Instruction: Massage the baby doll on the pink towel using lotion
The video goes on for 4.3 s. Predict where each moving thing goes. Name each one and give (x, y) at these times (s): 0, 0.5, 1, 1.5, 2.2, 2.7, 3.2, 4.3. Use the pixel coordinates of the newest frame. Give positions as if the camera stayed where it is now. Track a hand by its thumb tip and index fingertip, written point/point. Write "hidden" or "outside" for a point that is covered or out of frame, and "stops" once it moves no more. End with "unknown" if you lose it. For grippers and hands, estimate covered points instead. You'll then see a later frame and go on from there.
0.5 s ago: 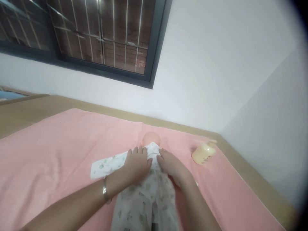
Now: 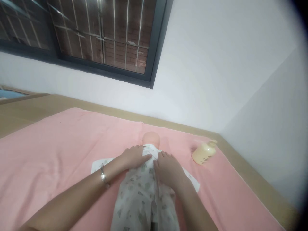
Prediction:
right hand: (158, 159)/(158, 162) (156, 150)/(159, 155) (156, 148)/(158, 153) (157, 147)/(158, 154) (161, 147)/(160, 154) (155, 152)/(150, 145) (142, 163)/(140, 150) (143, 160)/(142, 146)

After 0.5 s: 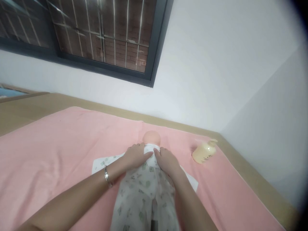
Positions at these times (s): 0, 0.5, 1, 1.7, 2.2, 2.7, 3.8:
left hand: (152, 152)/(148, 152) (152, 151)/(147, 150) (152, 151)/(147, 149) (147, 146)/(146, 146) (165, 210)/(157, 211) (162, 216)/(154, 212) unknown
right hand: (156, 148)/(159, 154) (156, 147)/(158, 152) (157, 146)/(158, 152) (161, 146)/(160, 153) (155, 151)/(150, 144) (142, 162)/(141, 149) (143, 159)/(142, 145)

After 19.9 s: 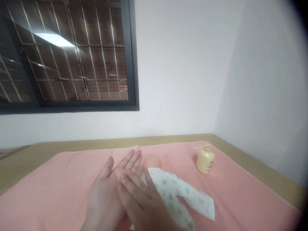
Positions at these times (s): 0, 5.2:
right hand: (120, 209)/(112, 191) (150, 214)/(140, 206)

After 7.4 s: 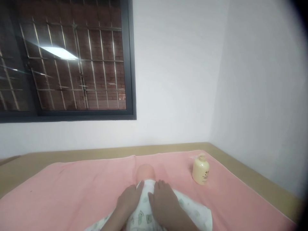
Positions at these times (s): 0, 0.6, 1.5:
left hand: (143, 182)/(140, 193) (146, 189)/(141, 197) (145, 188)/(141, 196)
right hand: (153, 191)/(155, 188) (152, 190)/(156, 196) (152, 191)/(157, 195)

